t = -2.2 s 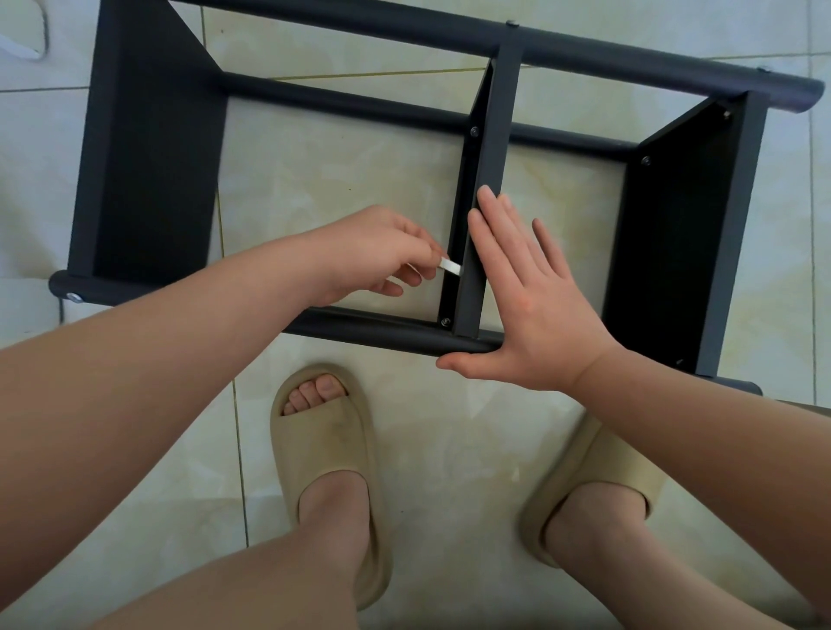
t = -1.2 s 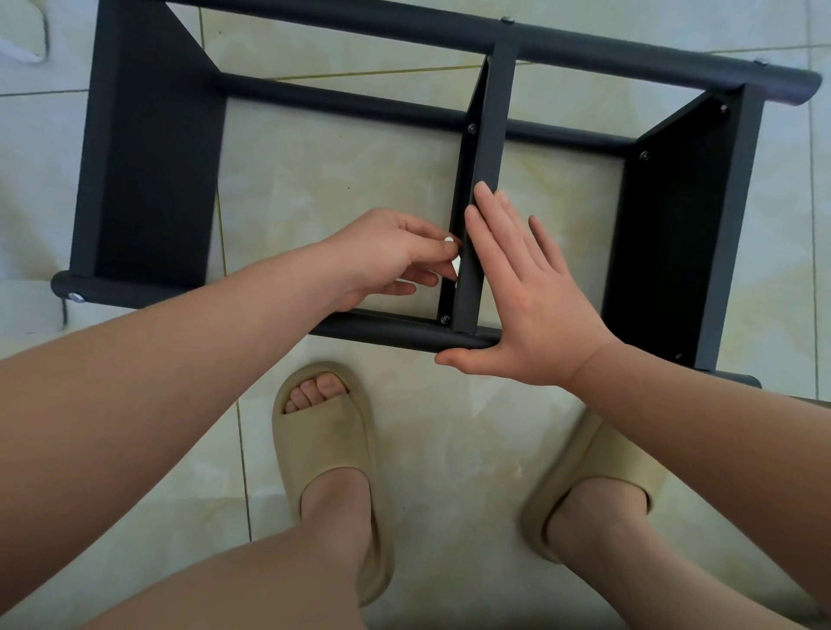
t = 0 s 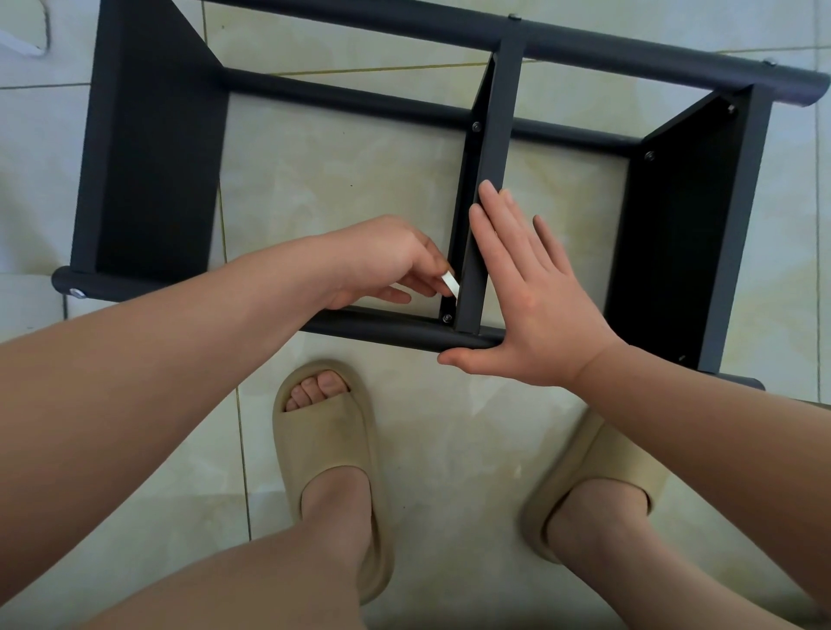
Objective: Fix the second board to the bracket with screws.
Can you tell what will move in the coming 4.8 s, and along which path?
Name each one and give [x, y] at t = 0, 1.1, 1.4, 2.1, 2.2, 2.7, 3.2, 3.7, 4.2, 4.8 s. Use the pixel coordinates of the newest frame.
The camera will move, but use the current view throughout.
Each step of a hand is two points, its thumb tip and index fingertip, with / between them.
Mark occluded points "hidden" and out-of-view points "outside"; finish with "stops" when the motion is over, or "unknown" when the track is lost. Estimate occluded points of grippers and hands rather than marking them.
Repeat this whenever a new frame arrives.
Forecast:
black three-shelf rack: [469, 192] [468, 192] [468, 192] [468, 192] [468, 191] [468, 191] [467, 192] [467, 192] [469, 193] [475, 213]
small silver wrench: [451, 283] [440, 297] [448, 290] [455, 272] [455, 272] [454, 280] [448, 287] [444, 293] [438, 298] outside
left hand: [440, 270]/[448, 278] [425, 296]/[439, 297] [445, 277]/[451, 280] [451, 256]/[455, 259] [451, 257]/[456, 260] [448, 265]/[453, 271] [434, 276]/[439, 282] [425, 289]/[434, 294] [418, 293]/[427, 308] outside
right hand: [437, 350]/[478, 208] [437, 350]/[478, 208] [437, 349]/[478, 209] [436, 349]/[477, 209] [437, 349]/[478, 209] [437, 349]/[478, 209] [437, 349]/[478, 209] [436, 350]/[477, 210] [435, 355]/[474, 213] [563, 73]/outside

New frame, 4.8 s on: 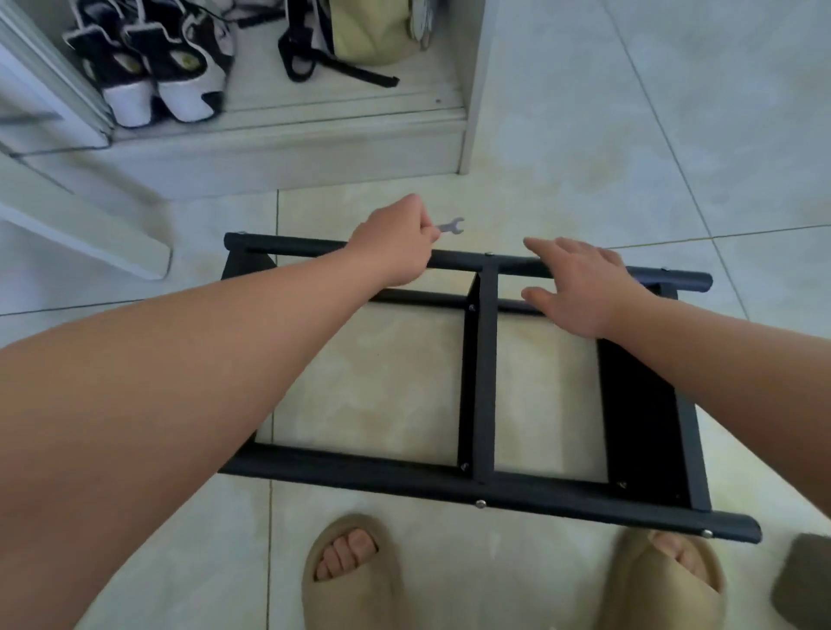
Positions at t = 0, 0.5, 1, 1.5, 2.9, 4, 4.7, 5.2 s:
black three-shelf rack: [478, 377] [477, 378] [462, 482] [493, 588] outside outside stops
small silver wrench: [448, 227] [452, 229] [420, 377] [444, 543] outside [533, 629] stops
left hand: [433, 223]/[426, 235] [435, 229]/[430, 235] [388, 368]/[384, 378] [412, 535]/[410, 549] outside [520, 597]/[537, 609] [527, 603]/[544, 601] [523, 600]/[541, 609]
right hand: [525, 287]/[527, 240] [523, 259]/[526, 252] [539, 450]/[533, 414] [582, 618]/[576, 569] outside/[571, 571] outside/[568, 556] stops

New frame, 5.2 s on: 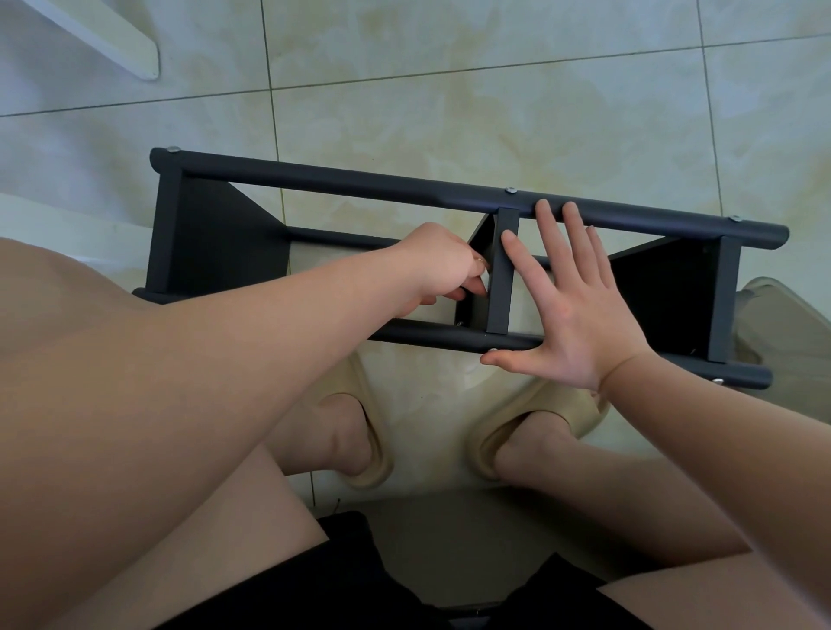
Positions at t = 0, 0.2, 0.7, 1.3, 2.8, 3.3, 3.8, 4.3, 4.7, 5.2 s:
small silver wrench: [484, 279] [484, 284] [482, 290] [477, 294] [473, 284] [481, 266] [479, 279] [482, 286] [481, 289] [478, 293]
left hand: [477, 260]/[488, 268] [474, 269]/[483, 280] [469, 273]/[484, 287] [466, 282]/[472, 294] [476, 253]/[482, 258] [473, 240]/[484, 247] [469, 251]/[476, 259] [475, 268]/[481, 280] [466, 273]/[481, 285] [459, 276]/[471, 282]

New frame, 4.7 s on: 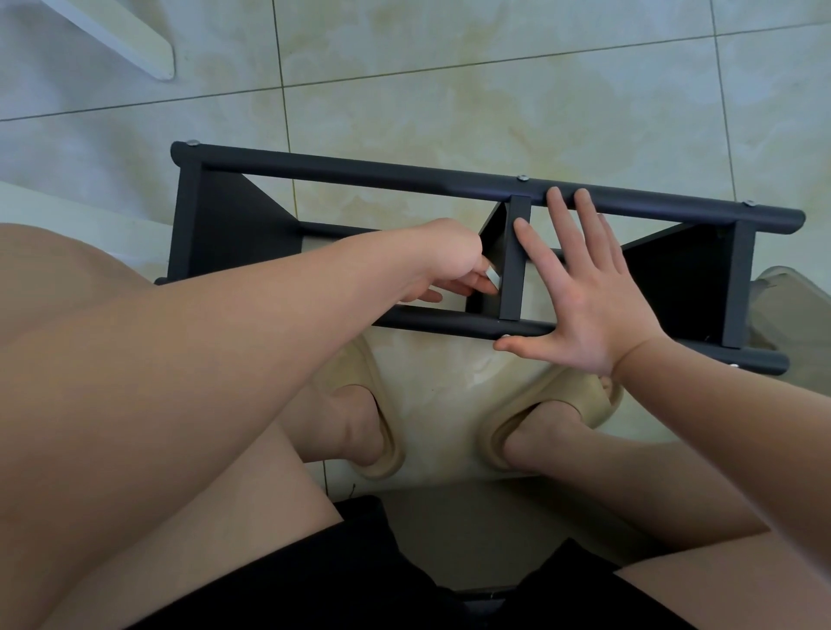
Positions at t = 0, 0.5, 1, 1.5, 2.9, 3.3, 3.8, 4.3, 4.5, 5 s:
small silver wrench: [493, 277] [490, 281] [485, 290] [484, 299] [494, 274] [495, 275] [492, 280] [487, 287] [485, 292] [476, 289]
left hand: [479, 261]/[493, 272] [471, 264]/[484, 270] [462, 283]/[479, 295] [467, 299]/[474, 303] [488, 257]/[494, 263] [489, 259]/[491, 267] [474, 267]/[482, 274] [465, 285]/[478, 289] [464, 291]/[477, 295] [455, 264]/[448, 273]

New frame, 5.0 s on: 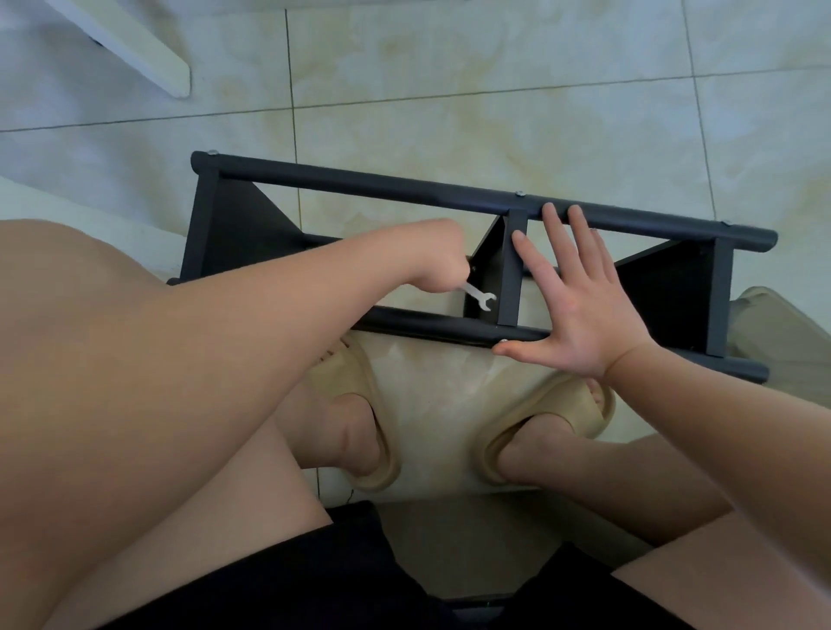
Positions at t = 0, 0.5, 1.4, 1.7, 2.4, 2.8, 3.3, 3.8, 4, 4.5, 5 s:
black three-shelf rack: [491, 270] [499, 269] [491, 174] [485, 155] [470, 180] [469, 168] [464, 162] stops
small silver wrench: [476, 295] [470, 160] [481, 109] [473, 153] [446, 232] [422, 207] [442, 221] [451, 220] [452, 216] [456, 211] [457, 219]
left hand: [457, 271]/[450, 279] [439, 150]/[438, 162] [445, 93]/[441, 105] [438, 148]/[440, 146] [424, 226]/[412, 237] [404, 194]/[405, 204] [427, 217]/[433, 216] [455, 204]/[454, 207] [454, 200]/[453, 203] [454, 202]/[456, 204] [458, 211]/[457, 213]
right hand: [491, 343]/[517, 235] [536, 244]/[535, 186] [568, 130]/[565, 129] [551, 179]/[548, 181] [503, 272]/[504, 257] [449, 268]/[471, 176] [445, 263]/[468, 185] stops

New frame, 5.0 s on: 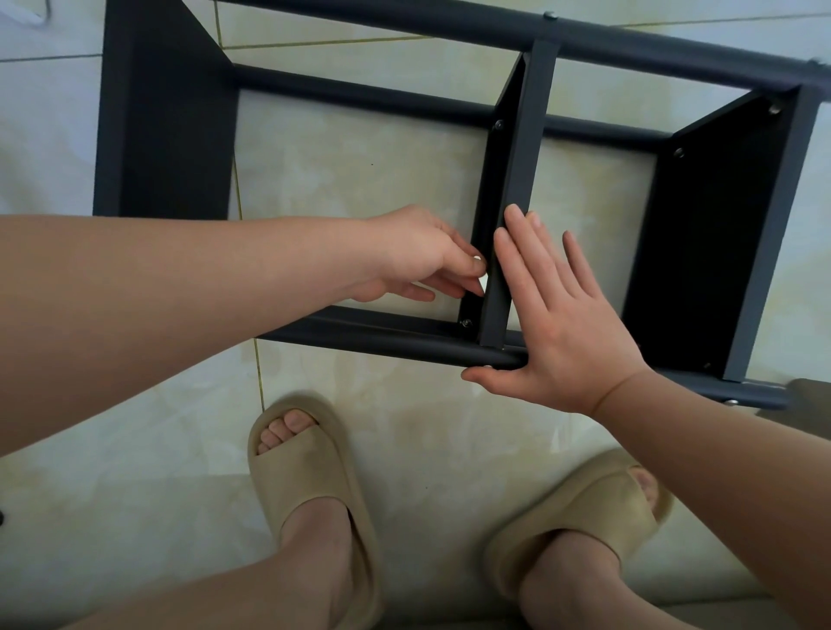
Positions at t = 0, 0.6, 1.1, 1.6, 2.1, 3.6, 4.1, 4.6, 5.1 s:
small silver wrench: [483, 279] [479, 290] [471, 301] [467, 318] [474, 294] [482, 291] [480, 290] [475, 296] [471, 302]
left hand: [486, 268]/[484, 268] [480, 277]/[482, 288] [456, 287]/[467, 298] [450, 323]/[457, 331] [461, 283]/[473, 289] [482, 277]/[484, 279] [478, 274]/[479, 282] [463, 285]/[471, 293] [454, 296]/[465, 303]

